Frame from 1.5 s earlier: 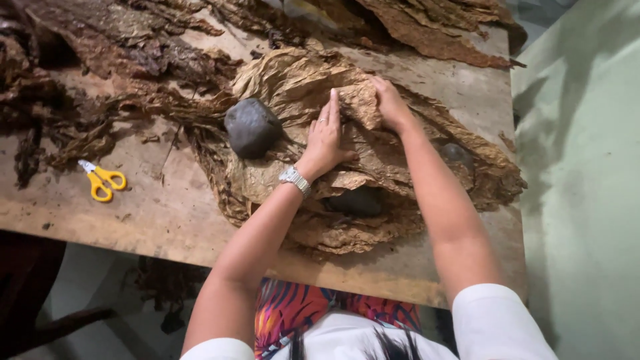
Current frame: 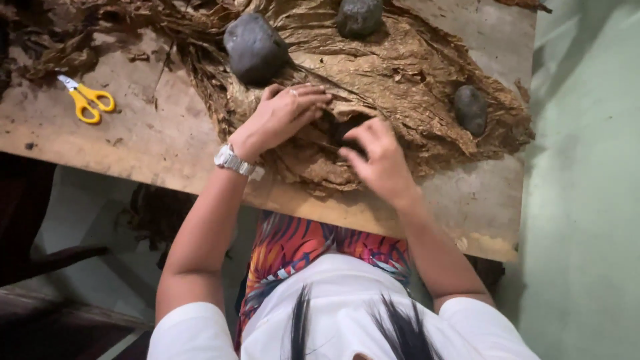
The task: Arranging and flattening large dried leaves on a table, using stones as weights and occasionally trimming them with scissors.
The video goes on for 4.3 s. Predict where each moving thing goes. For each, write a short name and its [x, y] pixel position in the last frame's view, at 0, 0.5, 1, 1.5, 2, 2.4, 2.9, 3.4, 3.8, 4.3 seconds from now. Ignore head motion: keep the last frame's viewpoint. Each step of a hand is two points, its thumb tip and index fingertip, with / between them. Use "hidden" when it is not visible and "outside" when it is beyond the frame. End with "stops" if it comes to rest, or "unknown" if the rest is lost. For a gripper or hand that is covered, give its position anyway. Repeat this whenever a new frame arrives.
dark triangular stone: [350, 134] [352, 133] [367, 155] [398, 120] [341, 128] stops
small oval stone: [470, 109] [470, 109] [470, 109] [470, 109] [470, 109] [470, 109] [474, 107] [478, 105] [481, 103] [528, 85]
broad tan dried leaf: [370, 85] [367, 82] [366, 93] [353, 103] [376, 92] [374, 90] [381, 84] [370, 84] [364, 79] [364, 79]
left hand: [320, 115]/[328, 102] [317, 129]/[324, 97] [297, 146]/[309, 134] [278, 155]/[301, 156] [305, 175]/[314, 153] [393, 163]/[410, 137] [416, 167]/[429, 150] [451, 131]/[446, 87] [435, 135]/[442, 92] [435, 139]/[439, 92]
right hand: [340, 150]/[346, 137] [348, 154]/[362, 129] [356, 171]/[363, 140] [391, 137]/[395, 93] [395, 117]/[396, 100] [426, 84]/[422, 84] [460, 45]/[460, 48] [497, 54]/[496, 54] [468, 115]/[481, 92] [507, 104]/[544, 69]

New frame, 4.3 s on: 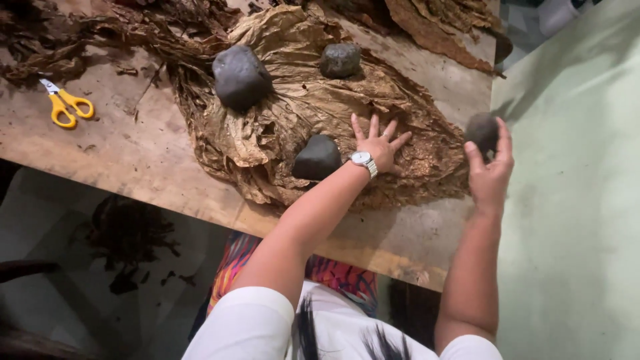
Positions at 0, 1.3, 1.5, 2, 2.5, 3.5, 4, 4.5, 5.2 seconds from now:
small oval stone: [482, 134] [432, 149] stops
speckled grey stone: [340, 60] [344, 48] [324, 22] outside [346, 62] [333, 65] [338, 63] stops
broad tan dried leaf: [340, 112] [354, 116] [351, 114] [341, 112] [345, 111] [333, 110] stops
left hand: [403, 174]/[409, 133] [349, 61]/[342, 33] [329, 17]/[321, 15] outside [349, 79]/[346, 41] [262, 47]/[285, 31] [238, 53]/[233, 8] [226, 107]/[235, 50] [241, 164]/[247, 137]
right hand: [465, 148]/[494, 122] [381, 69]/[382, 68] [375, 68]/[379, 71] [349, 58]/[369, 65] [362, 50]/[362, 43] [322, 82]/[324, 53] [319, 76]/[321, 49] [321, 77]/[322, 50] [324, 81]/[327, 51]

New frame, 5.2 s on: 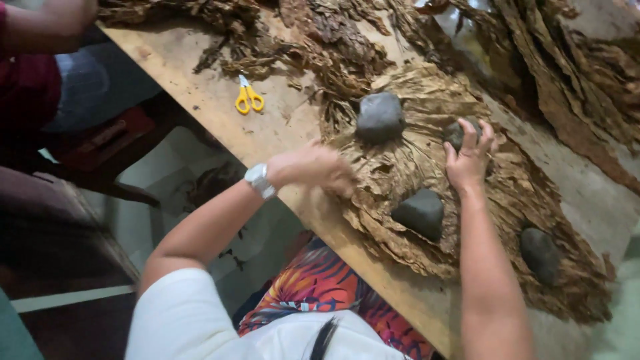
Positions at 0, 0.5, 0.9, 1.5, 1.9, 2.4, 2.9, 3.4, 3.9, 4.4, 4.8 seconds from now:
long reddish-brown dried leaf: [570, 125] [570, 125] [570, 125] [570, 125] [570, 125] [570, 125] [570, 125] [570, 125] [569, 107] outside [531, 166]
left hand: [353, 193]/[365, 172] [429, 94]/[433, 86] [415, 88]/[411, 85] [414, 88]/[409, 81] [415, 87]/[407, 86] [449, 119]/[437, 101] [451, 119]/[440, 96] [449, 116]/[439, 95] [448, 112]/[440, 91] [438, 102]/[441, 94] [394, 70]/[389, 58]
right hand: [446, 146]/[462, 121] [449, 144]/[462, 121] [449, 143]/[461, 120] [450, 140]/[467, 118] [450, 140]/[467, 116] [449, 141]/[470, 117] [518, 106]/[531, 109] [519, 104]/[541, 103] [599, 77]/[589, 73] outside outside/[612, 210]

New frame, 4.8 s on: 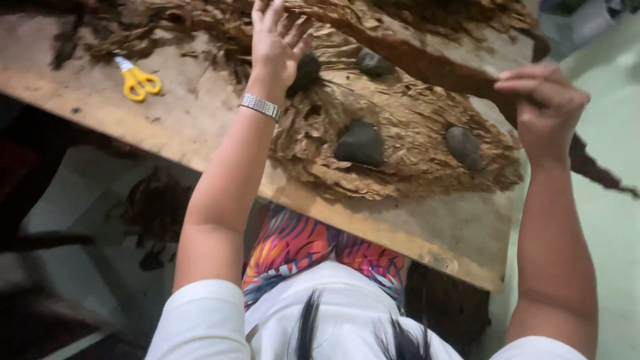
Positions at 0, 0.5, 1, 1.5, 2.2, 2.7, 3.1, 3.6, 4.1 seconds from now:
long reddish-brown dried leaf: [430, 68] [383, 100] [363, 148] [382, 150] [397, 153] [383, 160] [401, 148] [381, 156] [374, 155]
left hand: [279, 6]/outside [239, 80]/[221, 77] [190, 123]/[171, 106] [390, 131]/[392, 117] [417, 121]/[397, 129] [428, 128]/[418, 137] [404, 92]/[396, 105] [387, 75]/[386, 75] [459, 167]/[471, 170]
right hand: [524, 87]/[499, 85] [475, 118]/[452, 106] [453, 166]/[453, 163] [423, 183]/[426, 178] [431, 181]/[433, 174] [432, 160]/[436, 148] [426, 189]/[421, 186] [409, 217]/[438, 198] [413, 215]/[428, 197]

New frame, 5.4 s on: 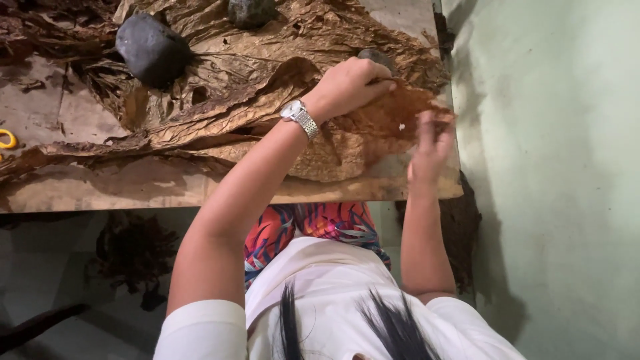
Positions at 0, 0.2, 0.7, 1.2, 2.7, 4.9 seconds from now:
long reddish-brown dried leaf: [300, 130] [304, 129] [304, 127] [309, 125] [302, 106] [308, 71]
left hand: [393, 85]/[380, 94] [393, 82]/[385, 89] [390, 67]/[384, 74] [393, 64]/[374, 78] [283, 44]/[287, 49] [287, 4]/[277, 8]
right hand: [425, 115]/[429, 110] [453, 113]/[440, 134] [421, 119]/[429, 100] [444, 130]/[424, 106] [330, 174]/[324, 168] [359, 140]/[354, 132]

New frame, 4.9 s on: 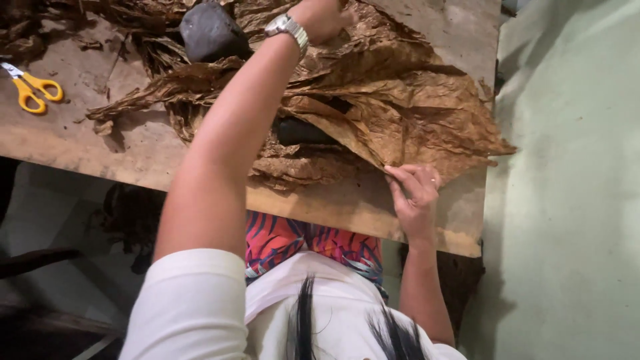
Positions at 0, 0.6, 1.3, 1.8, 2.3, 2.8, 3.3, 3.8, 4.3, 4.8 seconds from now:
long reddish-brown dried leaf: [355, 95] [352, 96] [345, 91] [344, 99] [336, 95] [320, 109] [308, 111] [297, 96] [287, 95] [308, 93]
left hand: [352, 23]/[340, 23] [343, 38]/[333, 49] unknown
right hand: [388, 177]/[386, 169] [354, 150]/[348, 142] [329, 198]/[327, 191] [341, 141]/[342, 152] [345, 149]/[349, 139] [272, 125]/[264, 86] [286, 65]/[280, 51] outside outside/[303, 4] [305, 13]/[314, 10]

